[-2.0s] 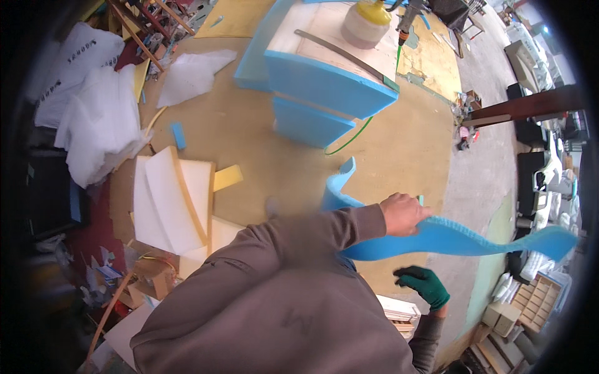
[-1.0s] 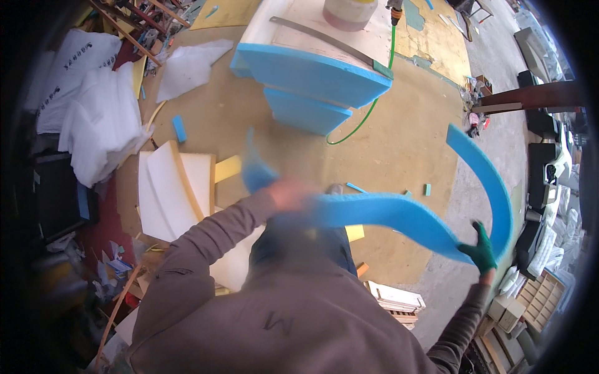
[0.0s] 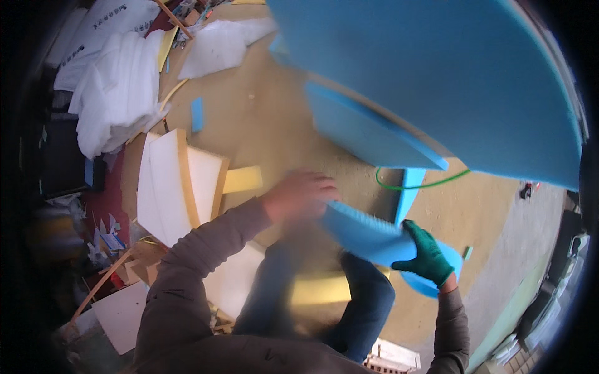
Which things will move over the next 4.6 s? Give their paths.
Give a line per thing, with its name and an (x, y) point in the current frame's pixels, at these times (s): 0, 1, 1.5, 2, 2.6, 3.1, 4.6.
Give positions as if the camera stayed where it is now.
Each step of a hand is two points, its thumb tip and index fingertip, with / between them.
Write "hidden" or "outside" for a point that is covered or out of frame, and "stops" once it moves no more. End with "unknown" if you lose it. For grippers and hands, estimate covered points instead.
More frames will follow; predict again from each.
long blue foam strip: (412, 254) (424, 222) (430, 223) (431, 227) (436, 237) (443, 240) (445, 256)
left hand: (320, 205)/(335, 196) (296, 84)/(288, 61) (310, 74)/(305, 58) (317, 65)/(314, 52) (313, 70)/(305, 55) (394, 122)/(400, 115) (427, 146)/(444, 151)
right hand: (398, 267)/(408, 227) (486, 215)/(501, 191) (479, 195)/(482, 170) (475, 189)/(475, 166) (466, 177)/(466, 156) (472, 172)/(471, 148) (484, 203)/(503, 185)

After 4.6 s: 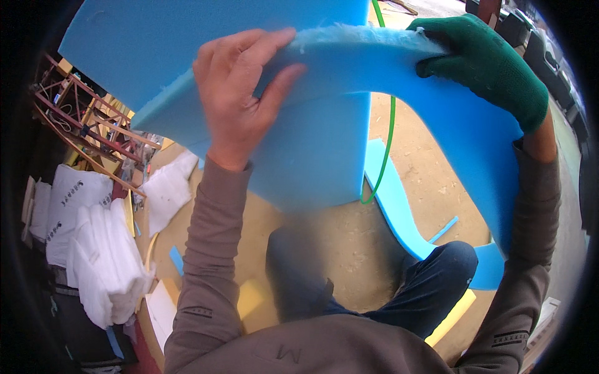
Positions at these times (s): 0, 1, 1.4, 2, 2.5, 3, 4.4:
long blue foam strip: (477, 154) (476, 151) (476, 139) (459, 131) (459, 137) (442, 145) (504, 131)
left hand: (296, 69)/(291, 38) (316, 90)/(319, 51) (314, 93)/(329, 62) (314, 121)/(318, 88) (232, 144)/(220, 122) (205, 93)/(192, 77) (289, 98)/(295, 84)
right hand: (437, 63)/(421, 26) (416, 56)/(402, 22) (420, 58)/(407, 26) (422, 53)/(411, 38) (419, 53)/(393, 11) (393, 33)/(383, 15) (376, 27)/outside

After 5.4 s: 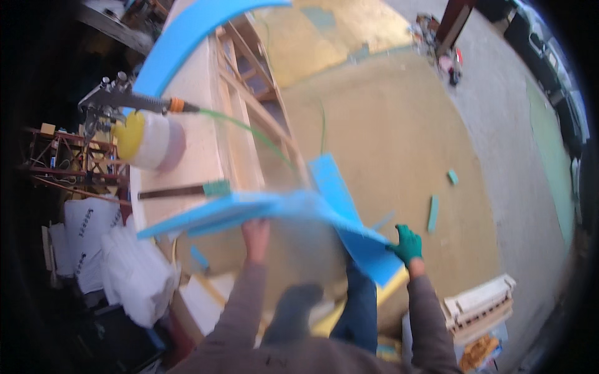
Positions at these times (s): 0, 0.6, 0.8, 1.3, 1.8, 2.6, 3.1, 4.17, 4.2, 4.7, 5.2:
long blue foam strip: (360, 238) (397, 201) (384, 167) (349, 129) (345, 156) (421, 219) stops
large wide knife with wooden handle: hidden hidden hidden hidden outside outside outside outside outside outside (313, 9)
left hand: (266, 216)/(264, 210) (305, 213)/(302, 205) (311, 207)/(306, 198) (313, 208)/(297, 210) (319, 181)/(304, 191) (326, 27)/(326, 34) (330, 0)/(333, 7) outside outside (404, 27)/(405, 29) (380, 38)/(381, 41)
right hand: (386, 246)/(396, 227) (430, 237)/(428, 238) (447, 249)/(446, 251) (489, 148)/(485, 150) (483, 81)/(479, 84) (432, 16)/(432, 19) outside outside outside outside (314, 0)/(314, 3)

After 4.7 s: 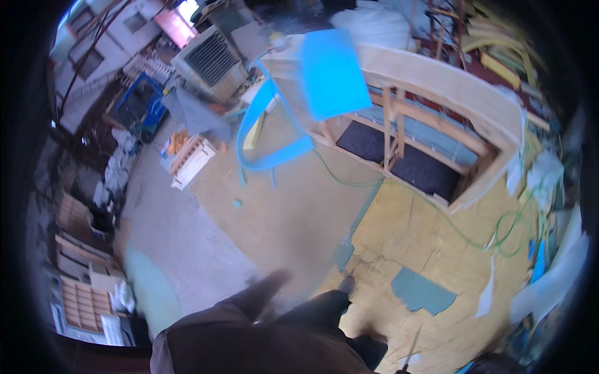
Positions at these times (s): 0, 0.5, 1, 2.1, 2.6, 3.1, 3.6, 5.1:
thin saw blade with green handle: (264, 51) (264, 51) (264, 51) (218, 92) (176, 188) (130, 302) (122, 333) (142, 330)
large wide knife with wooden handle: (412, 349) (394, 246) (425, 204) (395, 77) hidden hidden hidden hidden
left hand: (289, 280)/(289, 280) (280, 193)/(282, 199) (263, 92)/(265, 95) (221, 126)/(219, 128) (197, 199)/(198, 205) (137, 350)/(130, 355) (132, 349)/(129, 348) (132, 348)/(125, 358)
right hand: outside/(393, 371) (400, 257)/(400, 258) (414, 184)/(418, 185) (368, 58)/(382, 57) (211, 198)/(213, 206) (145, 303)/(155, 308) (121, 335)/(131, 340) (171, 318)/(169, 316)

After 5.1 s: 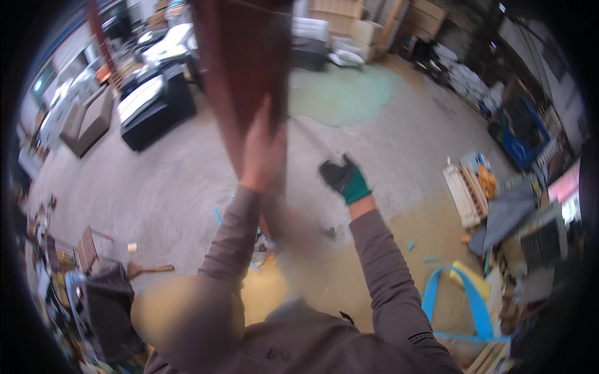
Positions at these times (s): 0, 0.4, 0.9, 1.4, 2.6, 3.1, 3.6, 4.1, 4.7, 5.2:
long blue foam strip: (449, 271) (449, 271) (449, 271) (449, 271) (443, 305) (436, 326) (441, 330) (440, 331) (446, 331) (443, 324)
large wide knife with wooden handle: hidden outside outside outside (478, 332) (467, 346) (463, 345) (495, 343) (508, 348) (507, 352)
left hand: (285, 126)/(268, 100) (310, 193)/(308, 183) (408, 285)/(410, 281) (441, 305)/(440, 301) (475, 304)/(477, 303) (476, 312)/(477, 315) (485, 330)/(479, 330) (480, 337)/(469, 341) stops
right hand: (322, 176)/(325, 171) (400, 347)/(398, 344) outside outside (460, 326)/(457, 328) (449, 340)/(448, 340) (449, 342)/(445, 344) (485, 325)/(483, 328) (500, 341)/(500, 350) (499, 345)/(497, 353)

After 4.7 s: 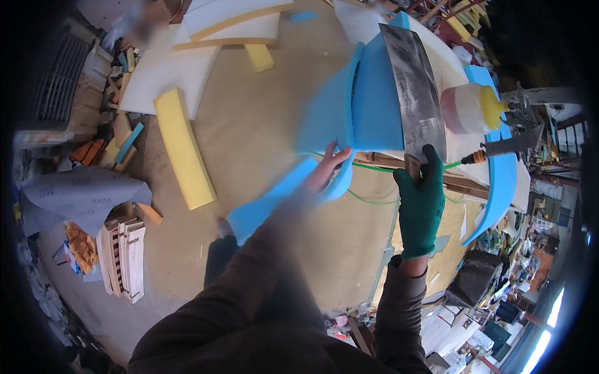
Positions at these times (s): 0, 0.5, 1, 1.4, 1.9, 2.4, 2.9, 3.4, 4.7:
long blue foam strip: (328, 190) (319, 198) (307, 223) (317, 223) (318, 221) (299, 221) (275, 215) (272, 208) (316, 235)
large wide knife with wooden handle: (416, 98) (422, 87) (422, 87) (422, 87) (422, 87) (422, 87) (422, 87) (422, 87) (376, 163)
left hand: (349, 149)/(338, 139) (346, 164)/(331, 145) (347, 166)/(337, 149) (345, 168)/(337, 153) (354, 130)/(349, 120) (348, 123)/(349, 111) (340, 155)/(340, 143) (342, 148)/(340, 138) (342, 175)/(337, 162)
right hand: (403, 168)/(429, 144) (428, 191)/(447, 178) (340, 163)/(350, 166) (345, 172)/(356, 171) (341, 175)/(351, 176) (344, 175)/(355, 170) (342, 170)/(351, 166) (341, 190)/(358, 177) (399, 224)/(401, 211)

